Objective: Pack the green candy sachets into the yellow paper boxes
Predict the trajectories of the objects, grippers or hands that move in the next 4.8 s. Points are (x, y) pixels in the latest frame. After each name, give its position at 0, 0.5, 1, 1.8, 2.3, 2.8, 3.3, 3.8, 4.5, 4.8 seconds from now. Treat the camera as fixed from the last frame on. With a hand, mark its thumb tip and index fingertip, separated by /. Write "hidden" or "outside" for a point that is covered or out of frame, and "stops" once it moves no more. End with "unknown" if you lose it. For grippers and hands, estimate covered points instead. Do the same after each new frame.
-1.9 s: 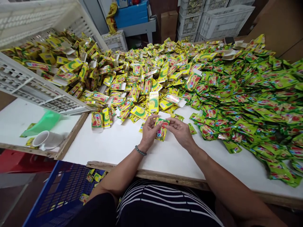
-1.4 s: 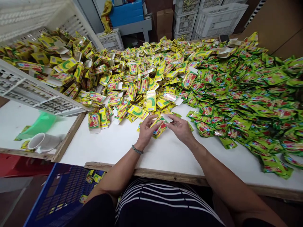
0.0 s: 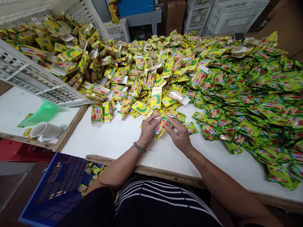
yellow paper candy box: (160, 127) (168, 151) stops
yellow paper candy box: (142, 108) (142, 108) (142, 108) (142, 108) (142, 110) (164, 126) (168, 128) (165, 129) (163, 124) (162, 126)
green candy sachet: (179, 117) (179, 117) (180, 119) (172, 124) (179, 121) (183, 115) (181, 120) (172, 121) hidden hidden
left hand: (164, 120)/(162, 115) (172, 129)/(167, 128) unknown
right hand: (165, 126)/(163, 116) (180, 115)/(180, 110) (179, 116)/(178, 112) (170, 122)/(171, 115) (174, 119)/(176, 116) (179, 115)/(180, 111) (176, 120)/(178, 115) (175, 117)/(176, 117) (173, 118)/(175, 111) (167, 122)/(166, 121)

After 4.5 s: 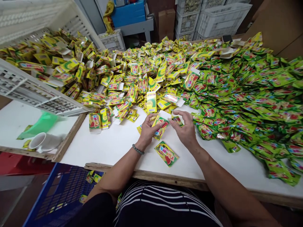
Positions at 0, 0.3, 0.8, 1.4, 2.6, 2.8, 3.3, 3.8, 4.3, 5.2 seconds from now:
yellow paper candy box: (160, 127) (159, 129) (161, 130) (162, 130) (160, 131) (158, 130) (161, 135) (165, 156) stops
green candy sachet: (178, 120) (178, 120) (178, 120) (178, 120) (178, 120) (178, 120) (177, 120) (176, 121) (166, 124) (170, 121)
small yellow sachet: (140, 129) (140, 129) (140, 129) (140, 129) (140, 129) (140, 129) (140, 129) (147, 130) hidden hidden
left hand: (164, 123)/(157, 115) (164, 126)/(161, 119) (165, 126)/(158, 118) (165, 127)/(164, 120) (162, 127)/(162, 120) (160, 124)/(160, 119) (166, 131)/(163, 122) (149, 130)/(144, 124) unknown
right hand: (169, 121)/(170, 114) (163, 125)/(163, 124) (165, 124)/(164, 120) (167, 124)/(164, 122) (168, 127)/(164, 123) (164, 129)/(160, 123) (171, 121)/(165, 118) (176, 123)/(176, 115) (166, 123)/(168, 118) (166, 123)/(169, 120)

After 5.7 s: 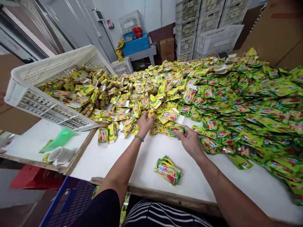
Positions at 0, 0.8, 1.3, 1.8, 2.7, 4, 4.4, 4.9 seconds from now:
yellow paper candy box: (151, 115) (166, 140) (163, 139) (164, 142) (165, 141) (161, 144) (167, 166) (168, 170)
green candy sachet: (177, 131) (176, 134) (170, 130) hidden hidden hidden hidden hidden
green candy sachet: hidden hidden hidden hidden hidden (192, 143) (192, 143) (183, 143)
left hand: (155, 119)/(151, 114) (172, 141)/(170, 138) (168, 137)/(167, 132) (170, 139)/(168, 134) (170, 138)/(166, 131) (164, 134)/(162, 130) (175, 157)/(175, 151) (154, 132)/(154, 130)
right hand: (175, 131)/(176, 129) (175, 134)/(174, 133) (175, 131)/(174, 131) (173, 134)/(171, 136) (171, 135)/(170, 132) (166, 141)/(163, 134) (182, 130)/(181, 129) (182, 143)/(183, 133)

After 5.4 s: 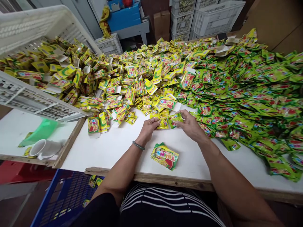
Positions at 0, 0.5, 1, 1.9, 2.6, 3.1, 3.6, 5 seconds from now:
yellow paper candy box: (167, 103) (167, 103) (167, 103) (164, 123) (164, 128) (163, 128) (164, 127) (160, 129)
green candy sachet: (176, 119) (169, 125) (172, 122) hidden (173, 118) hidden hidden hidden
left hand: (164, 121)/(161, 122) (166, 120)/(165, 124) (168, 123)/(164, 117) (168, 119)/(165, 118) (170, 124)/(168, 120) (169, 122)/(165, 117) (170, 125)/(166, 116) (163, 119)/(161, 114)
right hand: (173, 121)/(176, 115) (168, 124)/(172, 117) (168, 123)/(168, 120) unknown

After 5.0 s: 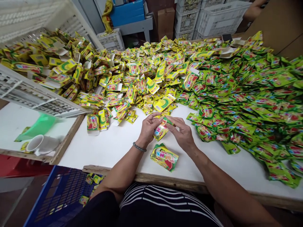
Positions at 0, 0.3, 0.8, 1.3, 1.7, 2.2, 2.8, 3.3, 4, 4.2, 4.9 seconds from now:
yellow paper candy box: (161, 129) (161, 129) (163, 127) (165, 127) (162, 126) (162, 129) (162, 155) stops
yellow paper candy box: (164, 103) (164, 103) (164, 103) (164, 103) (164, 103) (164, 103) (164, 103) (164, 103) (164, 103) (164, 103) (161, 120)
green candy sachet: hidden hidden hidden hidden hidden hidden (177, 122) (173, 127) (172, 121) (175, 120) (187, 112)
left hand: (164, 120)/(162, 114) (165, 120)/(162, 114) (164, 119)/(162, 114) (165, 121)/(164, 115) (162, 117)/(161, 113) (165, 120)/(161, 112) (161, 120)/(159, 116) (154, 115)/(154, 114) (171, 122)/(167, 118) (168, 110)/(166, 109) (166, 119)/(164, 116)
right hand: (168, 124)/(166, 118) (167, 125)/(166, 120) (173, 121)/(169, 118) (174, 120)/(170, 121) (173, 122)/(167, 116) (166, 127)/(163, 117) (181, 121)/(177, 118) (171, 126)/(174, 126) (171, 122)/(172, 117) (172, 121)/(173, 119) (182, 113)/(183, 110)

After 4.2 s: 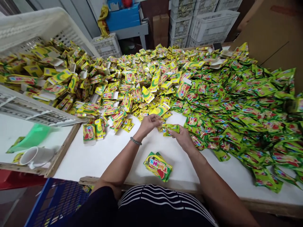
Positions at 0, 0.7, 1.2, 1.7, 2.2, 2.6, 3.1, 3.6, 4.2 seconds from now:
yellow paper candy box: (160, 111) (157, 130) (162, 137) (160, 137) (159, 139) (157, 136) (158, 138) stops
green candy sachet: (170, 129) (181, 123) (173, 129) (169, 128) hidden hidden hidden hidden hidden
left hand: (164, 121)/(161, 119) (161, 130)/(160, 126) (166, 138)/(163, 132) (163, 135)/(161, 130) (165, 137)/(162, 128) (157, 128)/(157, 124) (160, 131)/(157, 125) (161, 133)/(161, 128) (159, 131)/(161, 128)
right hand: (167, 131)/(168, 128) (176, 124)/(177, 120) (171, 130)/(170, 127) (167, 129)/(168, 130) (166, 129)/(161, 126) (163, 131)/(162, 133) (163, 133)/(161, 131) (165, 135)/(163, 132) (167, 134)/(164, 132)

